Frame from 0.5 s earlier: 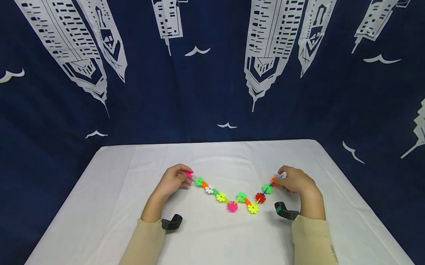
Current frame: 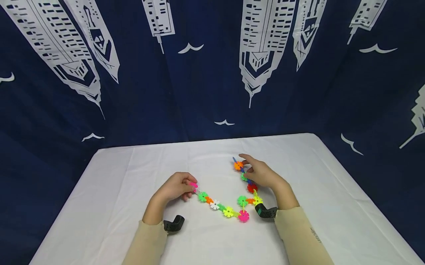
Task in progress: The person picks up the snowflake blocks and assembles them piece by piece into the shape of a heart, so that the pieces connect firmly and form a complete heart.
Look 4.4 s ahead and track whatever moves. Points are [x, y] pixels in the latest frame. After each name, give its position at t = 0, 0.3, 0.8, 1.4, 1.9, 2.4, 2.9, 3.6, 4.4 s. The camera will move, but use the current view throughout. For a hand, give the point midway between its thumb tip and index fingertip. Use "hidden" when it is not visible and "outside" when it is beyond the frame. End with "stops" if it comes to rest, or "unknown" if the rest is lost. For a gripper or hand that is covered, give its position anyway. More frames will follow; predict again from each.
multicolored chain of snowflake blocks: [242, 201] [246, 200] [247, 199] [246, 195] [233, 179] [229, 181] [212, 166] [208, 166] [208, 165]
left hand: [200, 187] [204, 195] [226, 156] [221, 168] [196, 189] [197, 204] [196, 203] [204, 196] [216, 192]
right hand: [245, 165] [234, 170] [261, 176] [261, 184] [240, 162] [250, 181] [243, 165] [234, 198] [226, 200]

